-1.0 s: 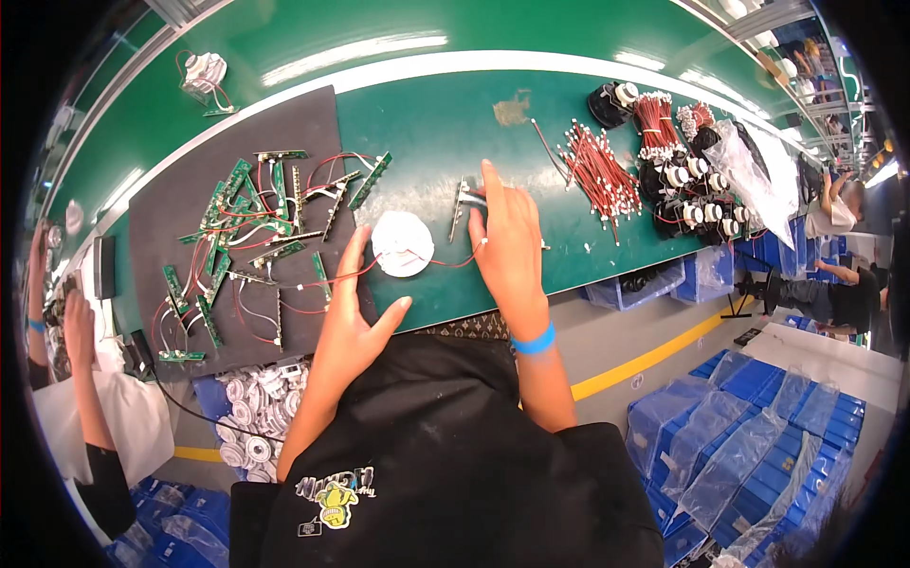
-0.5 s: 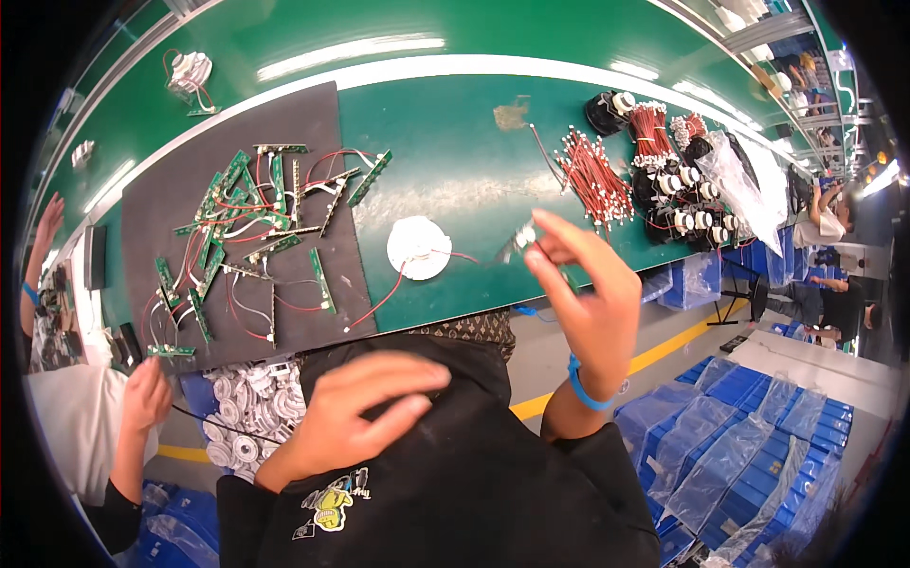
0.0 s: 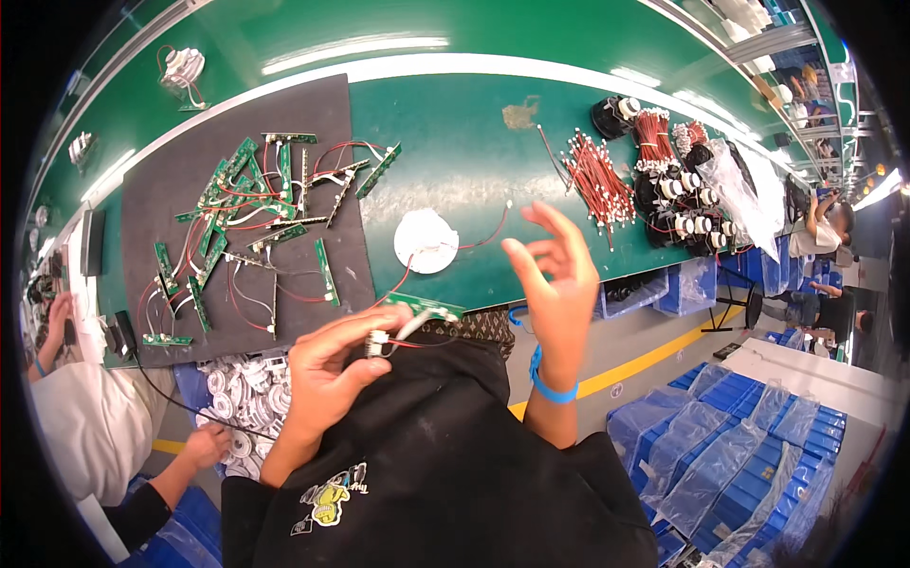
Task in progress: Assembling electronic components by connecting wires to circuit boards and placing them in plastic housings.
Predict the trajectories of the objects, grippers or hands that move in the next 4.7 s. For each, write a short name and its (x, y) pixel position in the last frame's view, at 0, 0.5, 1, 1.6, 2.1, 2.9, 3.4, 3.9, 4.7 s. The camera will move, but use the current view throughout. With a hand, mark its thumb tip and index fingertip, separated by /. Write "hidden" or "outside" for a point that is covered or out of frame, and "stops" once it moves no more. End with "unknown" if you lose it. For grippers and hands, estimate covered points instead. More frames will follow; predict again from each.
pair of green circuit boards joined by wires: (408, 321) (394, 336) (408, 330) (408, 332) (408, 332) (383, 347) (358, 349) (338, 309) (388, 330)
left hand: (391, 366)/(391, 320) (345, 313)/(384, 295) (379, 307)/(410, 287) (383, 310)/(410, 284) (384, 312)/(406, 280) (382, 326)/(408, 311) (347, 293)/(380, 278) (313, 247)/(355, 230) (362, 289)/(382, 258)
right hand: (505, 253)/(520, 221) (522, 236)/(512, 221) (444, 324)/(439, 308) (418, 300)/(417, 288) (414, 302)/(416, 295) (409, 320)/(406, 307) (366, 321)/(363, 287) (394, 315)/(383, 297) (398, 306)/(399, 285)

